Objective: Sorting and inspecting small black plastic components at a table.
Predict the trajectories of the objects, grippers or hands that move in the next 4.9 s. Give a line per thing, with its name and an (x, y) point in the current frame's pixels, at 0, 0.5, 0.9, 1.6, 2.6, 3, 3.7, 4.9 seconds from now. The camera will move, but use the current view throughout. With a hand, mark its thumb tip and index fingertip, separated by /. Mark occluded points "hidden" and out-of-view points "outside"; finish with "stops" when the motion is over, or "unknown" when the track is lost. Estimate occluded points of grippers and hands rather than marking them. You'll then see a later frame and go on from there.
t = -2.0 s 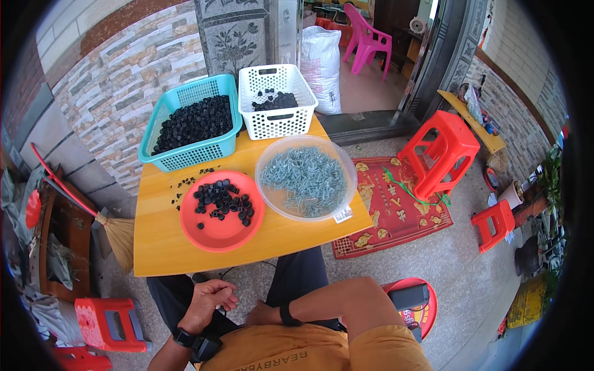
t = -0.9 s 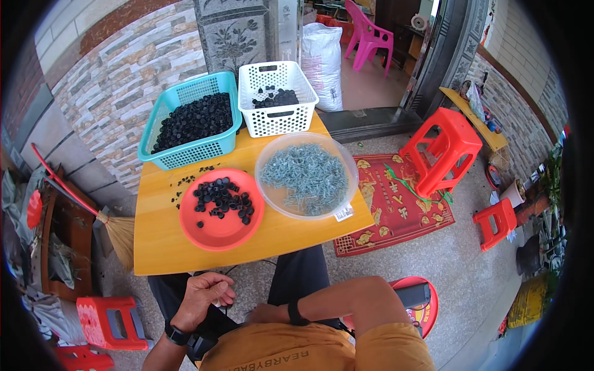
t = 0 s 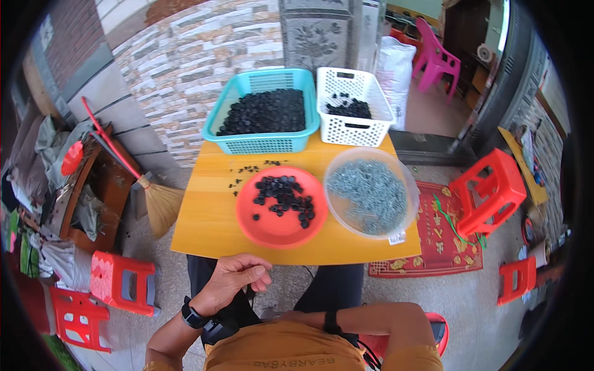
small black plastic cap: (256, 217) (256, 217) (256, 217) (267, 227) (282, 235) (279, 231) stops
left hand: (260, 268)/(267, 267) (240, 233)/(245, 229) (255, 227)/(255, 213) (265, 233)/(268, 213) (282, 244)/(279, 229) (280, 240)/(278, 228) (276, 239)/(273, 233) (276, 239)/(274, 232)
right hand: (269, 325)/(273, 327) (279, 330)/(278, 328) (295, 323)/(292, 319) (290, 281)/(285, 272) (288, 234)/(288, 230) (287, 231)/(287, 229) (364, 214)/(362, 207) (343, 213)/(343, 212)

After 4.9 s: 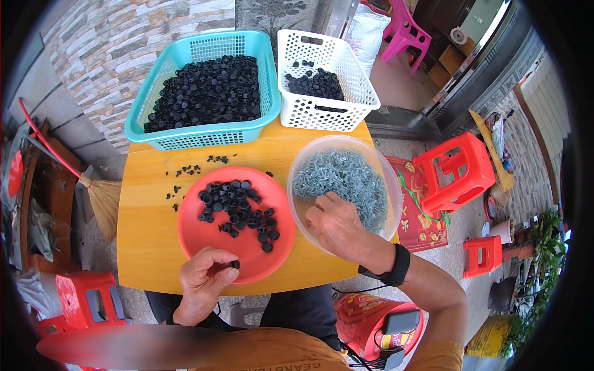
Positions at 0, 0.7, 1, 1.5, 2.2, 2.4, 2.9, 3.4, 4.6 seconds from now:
small black plastic cap: (235, 264) (246, 267) (245, 270) (244, 271) (241, 264) (241, 266) (229, 258) (227, 255) (227, 267)
small metal pin: hidden (257, 271) (250, 273) (250, 271) (247, 264) (244, 262) (237, 257) (234, 255) (234, 267)
small black plastic cap: hidden hidden hidden hidden hidden hidden hidden (253, 232) (242, 268)
left hand: (238, 272)/(233, 261) (244, 275)/(243, 262) (244, 278)/(243, 264) (246, 279)/(244, 266) (244, 274)/(240, 259) (244, 273)/(240, 260) (234, 267)/(230, 254) (229, 264)/(225, 252) (224, 275)/(222, 259)
right hand: (315, 221)/(315, 221) (269, 269)/(271, 262) (257, 274)/(257, 265) (255, 270)/(255, 264) (252, 265)/(255, 259) (251, 266)/(254, 263) (265, 240)/(264, 230) (263, 237)/(255, 228) (248, 278)/(241, 257)

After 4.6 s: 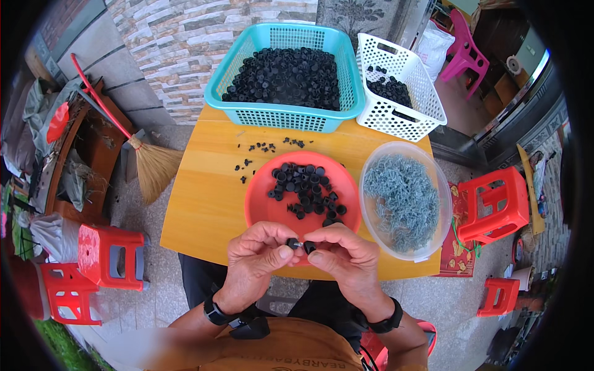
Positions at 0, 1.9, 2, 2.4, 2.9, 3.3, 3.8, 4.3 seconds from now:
small black plastic cap: (293, 244) (302, 254) (303, 254) (306, 254) (309, 252) (312, 254) stops
small black plastic cap: (309, 247) (310, 251) (310, 252) (313, 251) (315, 250) (317, 252) stops
left hand: (289, 251)/(290, 235) (304, 264)/(297, 250) (304, 264)/(297, 250) (303, 262)/(302, 250) (303, 258)/(305, 240) (307, 263)/(309, 238) (310, 262)/(315, 238) (313, 261)/(319, 241)

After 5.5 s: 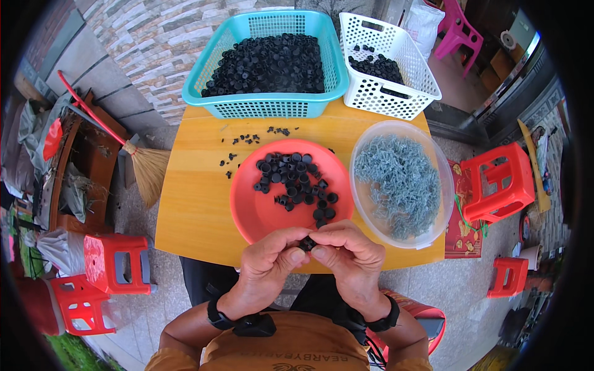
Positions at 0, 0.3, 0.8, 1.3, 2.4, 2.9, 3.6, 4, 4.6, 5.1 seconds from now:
small black plastic cap: (304, 245) (304, 246) (309, 247) (307, 250) (311, 256) (309, 254) (309, 255) (311, 257) (310, 260) (312, 262)
small black plastic cap: (310, 242) (310, 243) (314, 245) (313, 248) (316, 254) (314, 251) (313, 253) (316, 254) (315, 258) (316, 259)
left hand: (304, 255)/(306, 230) (304, 256)/(308, 231) (309, 259)/(312, 236) (310, 260)/(311, 239) (305, 267)/(313, 246) (306, 260)/(313, 246) (304, 266)/(312, 245) (308, 267)/(314, 247) (309, 270)/(313, 250) (311, 272)/(315, 251)
right hand: (316, 252)/(316, 237) (313, 254)/(316, 239) (317, 251)/(320, 240) (317, 255)/(319, 245) (322, 262)/(324, 249) (319, 259)/(322, 248) (316, 264)/(320, 248) (319, 264)/(324, 250) (321, 267)/(324, 253) (319, 268)/(325, 258)

